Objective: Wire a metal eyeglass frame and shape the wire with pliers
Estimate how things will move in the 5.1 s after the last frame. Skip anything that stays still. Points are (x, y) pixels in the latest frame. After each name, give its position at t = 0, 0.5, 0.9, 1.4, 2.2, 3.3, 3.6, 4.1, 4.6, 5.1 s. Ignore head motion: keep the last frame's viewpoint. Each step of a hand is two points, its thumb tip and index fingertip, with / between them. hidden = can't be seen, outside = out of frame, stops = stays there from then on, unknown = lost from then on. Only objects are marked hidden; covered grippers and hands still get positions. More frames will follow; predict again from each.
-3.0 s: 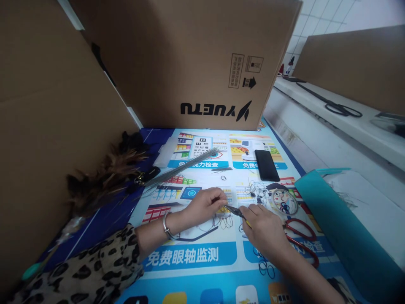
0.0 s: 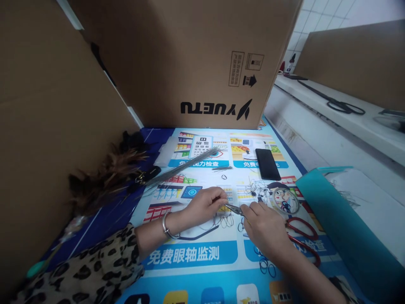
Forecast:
needle-nose pliers with yellow-black handles: (237, 210) (235, 209) (235, 207) (237, 210) (248, 206) (245, 209) (247, 207) stops
thin metal wire frame: (223, 214) (223, 214) (223, 213) (223, 212) (226, 210) (226, 212) (224, 205) stops
right hand: (248, 215)/(242, 207) (248, 215)/(240, 206) (245, 214)/(239, 206) (242, 215)/(237, 211) (252, 212)/(248, 202) (248, 216)/(246, 218) (251, 213)/(249, 215) stops

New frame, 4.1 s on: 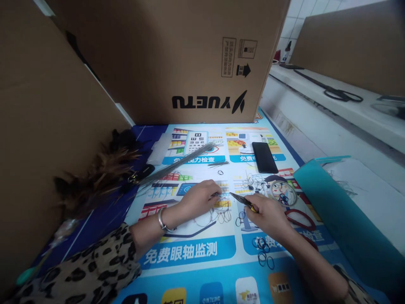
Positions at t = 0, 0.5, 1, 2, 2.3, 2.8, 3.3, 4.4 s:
left hand: (217, 196)/(222, 196) (219, 196)/(224, 197) (219, 195)/(221, 196) (217, 197)/(222, 196) (216, 199)/(223, 202) (213, 196)/(219, 197) (213, 197)/(213, 199) (212, 200)/(214, 204)

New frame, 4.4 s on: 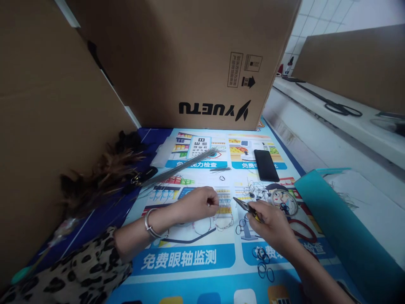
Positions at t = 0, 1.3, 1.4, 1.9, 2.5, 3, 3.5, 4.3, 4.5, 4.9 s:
thin metal wire frame: (223, 217) (222, 214) (221, 214) (222, 213) (222, 212) (223, 210) (224, 208) (226, 211) stops
left hand: (214, 206)/(216, 210) (214, 204)/(215, 207) (214, 204)/(215, 207) (214, 203)/(215, 206) (215, 203)/(216, 205) (215, 202)/(216, 204) (216, 200)/(217, 202) (222, 205)/(230, 200) (226, 206)/(229, 207) (224, 206)/(226, 210)

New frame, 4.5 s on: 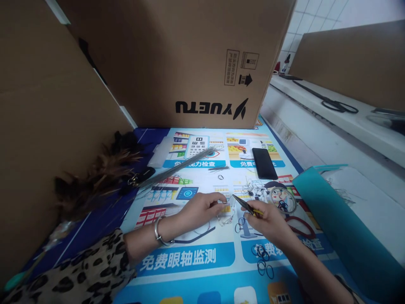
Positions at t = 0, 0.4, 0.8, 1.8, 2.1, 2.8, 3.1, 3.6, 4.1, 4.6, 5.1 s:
left hand: (224, 205)/(227, 205) (223, 205)/(225, 209) (222, 206)/(224, 210) (219, 205)/(220, 209) (218, 205)/(220, 210) (218, 207)/(220, 210) (219, 207)/(224, 208) (221, 207)/(228, 210) (222, 209)/(224, 215) (222, 208)/(224, 214) (222, 206)/(223, 212)

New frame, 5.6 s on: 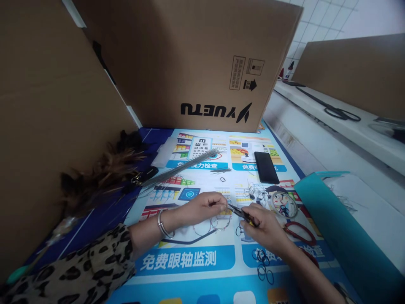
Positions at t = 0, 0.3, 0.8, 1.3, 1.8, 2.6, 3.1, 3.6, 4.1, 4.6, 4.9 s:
right hand: (245, 221)/(243, 219) (245, 220)/(240, 212) (247, 219)/(242, 211) (247, 220)/(241, 212) (246, 220)/(239, 213) (243, 221)/(238, 219) (243, 221)/(241, 221) (243, 221)/(239, 219) (242, 221)/(240, 223) (242, 223)/(240, 225) (242, 223)/(242, 227)

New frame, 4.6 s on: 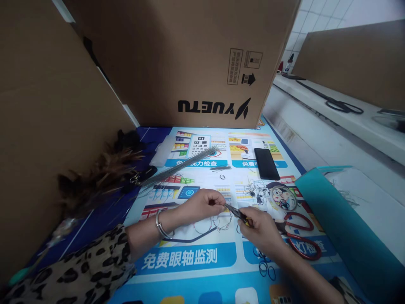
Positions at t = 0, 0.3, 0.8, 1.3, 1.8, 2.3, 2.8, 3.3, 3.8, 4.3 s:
thin metal wire frame: (221, 217) (222, 216) (221, 210) (220, 208) (220, 208) (219, 206) (218, 207) (217, 208) stops
right hand: (242, 221)/(241, 223) (243, 221)/(243, 225) (242, 221)/(242, 226) (241, 220)/(237, 221) (241, 221)/(237, 220) (241, 222)/(239, 223) (240, 221)/(240, 223) (239, 223)/(237, 222) (241, 221)/(237, 214) (241, 220)/(237, 213)

